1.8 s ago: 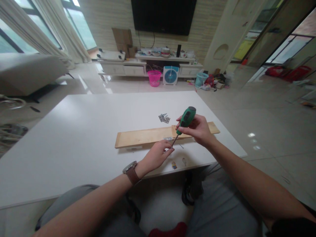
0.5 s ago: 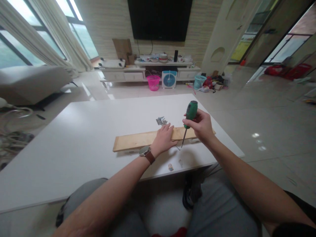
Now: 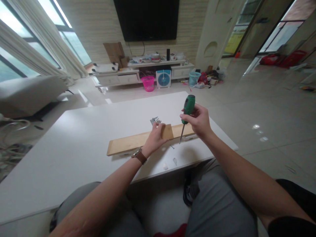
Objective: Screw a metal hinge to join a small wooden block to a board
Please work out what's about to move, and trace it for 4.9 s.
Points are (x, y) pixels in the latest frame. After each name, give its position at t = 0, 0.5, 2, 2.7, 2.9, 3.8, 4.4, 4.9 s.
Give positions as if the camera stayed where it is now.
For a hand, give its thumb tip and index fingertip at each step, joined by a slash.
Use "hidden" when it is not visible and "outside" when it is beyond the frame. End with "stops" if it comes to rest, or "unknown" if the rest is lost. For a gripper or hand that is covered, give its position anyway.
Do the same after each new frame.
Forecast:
green-handled screwdriver: (187, 111) (185, 112) (173, 116) (170, 116) stops
small wooden block: (167, 132) (164, 149) (160, 156) (158, 156) (156, 155) (156, 155) (156, 153) (155, 152)
left hand: (168, 140)/(166, 128) (165, 149)/(162, 144) (159, 156)/(155, 146) (160, 157)/(155, 146) (159, 156)/(155, 147) (158, 155)/(155, 148) (159, 151)/(152, 148) (156, 148)/(156, 151)
right hand: (177, 115)/(184, 114) (176, 117)/(182, 114) (165, 121)/(170, 117) (163, 123)/(168, 119) (163, 122)/(168, 119) (163, 122)/(169, 119) (162, 123)/(168, 119) (159, 124)/(165, 118)

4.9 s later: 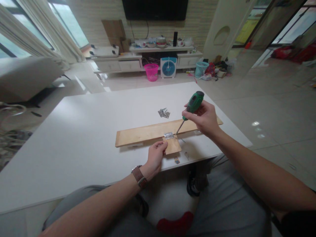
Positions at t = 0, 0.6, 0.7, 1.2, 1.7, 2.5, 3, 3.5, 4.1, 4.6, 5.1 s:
green-handled screwdriver: (192, 107) (186, 111) (185, 111) (183, 113) (180, 111) (177, 112) (177, 112) stops
right hand: (180, 114)/(185, 108) (175, 118)/(180, 113) (175, 118)/(180, 113) (172, 120)/(176, 114) (174, 118)/(178, 95) (180, 112)/(175, 95) (180, 113)/(175, 97) (178, 114)/(176, 99) (181, 111)/(177, 97) (180, 112)/(177, 97) (178, 114)/(177, 100)

